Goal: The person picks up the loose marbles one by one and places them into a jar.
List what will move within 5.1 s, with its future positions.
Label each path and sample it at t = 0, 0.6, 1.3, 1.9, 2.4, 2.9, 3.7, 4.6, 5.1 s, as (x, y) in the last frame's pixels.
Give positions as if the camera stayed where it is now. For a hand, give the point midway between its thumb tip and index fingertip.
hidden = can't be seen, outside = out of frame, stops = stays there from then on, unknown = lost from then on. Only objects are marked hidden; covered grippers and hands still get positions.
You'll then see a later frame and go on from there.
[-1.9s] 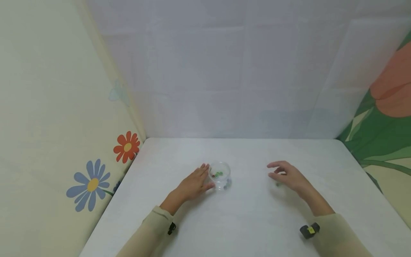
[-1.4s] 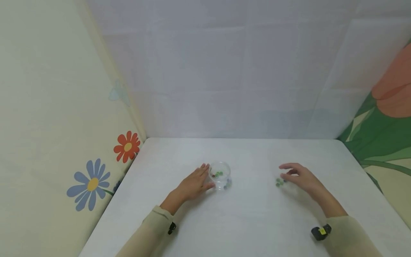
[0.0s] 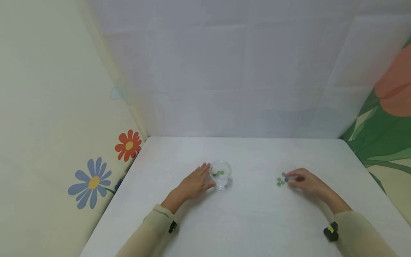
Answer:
blue glass marble: (286, 180) (287, 179) (286, 179) (287, 178) (283, 176) (279, 174) (273, 171) (260, 169) (253, 167)
right hand: (280, 180) (279, 181) (280, 181) (280, 180) (277, 178) (271, 175) (265, 171) (252, 169) (245, 169)

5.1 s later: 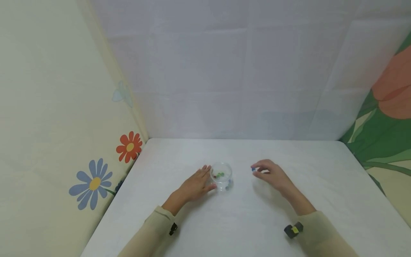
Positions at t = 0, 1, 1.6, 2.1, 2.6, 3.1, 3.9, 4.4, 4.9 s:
blue glass marble: (253, 168) (235, 166) (227, 166) (224, 173) (220, 180) hidden hidden hidden hidden
right hand: (246, 170) (228, 167) (219, 168) (218, 167) (224, 167) (236, 168) (260, 170) (272, 172) (277, 173)

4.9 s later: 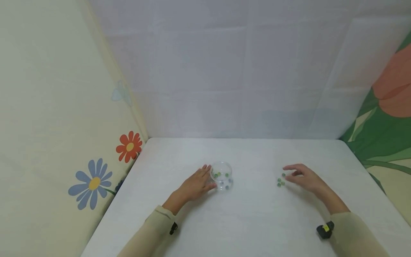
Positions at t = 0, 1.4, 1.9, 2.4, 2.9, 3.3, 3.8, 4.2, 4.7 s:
teal-green glass marble: (283, 175) (283, 175) (284, 175) (285, 174) (286, 171) (283, 170) (280, 169) (277, 169) (270, 169)
right hand: (277, 172) (276, 176) (277, 176) (277, 175) (280, 172) (276, 170) (271, 169) (269, 169) (262, 169)

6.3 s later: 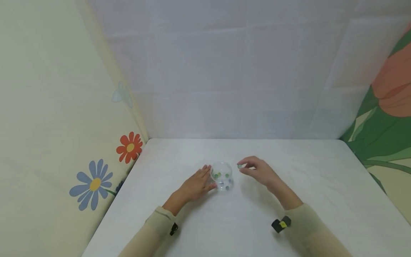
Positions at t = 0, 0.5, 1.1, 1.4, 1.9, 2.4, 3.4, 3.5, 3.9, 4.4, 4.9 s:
teal-green glass marble: (240, 166) (229, 166) hidden hidden hidden hidden hidden hidden hidden hidden hidden
right hand: (232, 167) (222, 166) (218, 167) (218, 166) (223, 166) (236, 167) (264, 171) (268, 171) (273, 173) (276, 179) (276, 182)

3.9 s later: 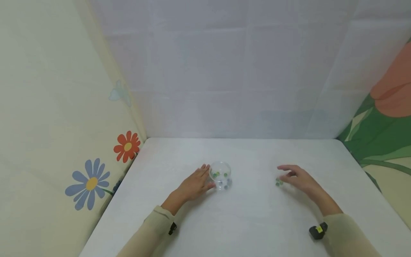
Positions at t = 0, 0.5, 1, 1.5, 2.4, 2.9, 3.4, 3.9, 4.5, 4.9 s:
yellow-green glass marble: (281, 183) (281, 183) (281, 183) (281, 182) (283, 178) (280, 175) (274, 172) (268, 171) (260, 169) (254, 168)
right hand: (271, 172) (273, 178) (274, 181) (274, 183) (275, 179) (271, 175) (266, 172) (260, 171) (251, 170) (245, 169)

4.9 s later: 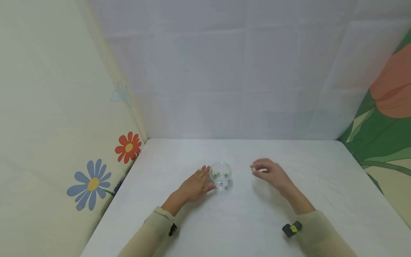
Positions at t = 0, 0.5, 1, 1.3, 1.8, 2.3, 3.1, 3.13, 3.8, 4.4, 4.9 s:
yellow-green glass marble: (253, 169) (243, 168) (236, 167) (231, 166) (227, 166) hidden hidden hidden hidden hidden hidden
right hand: (245, 169) (235, 168) (228, 168) (223, 167) (219, 167) (222, 165) (245, 167) (247, 167) (266, 170) (271, 173) (273, 177)

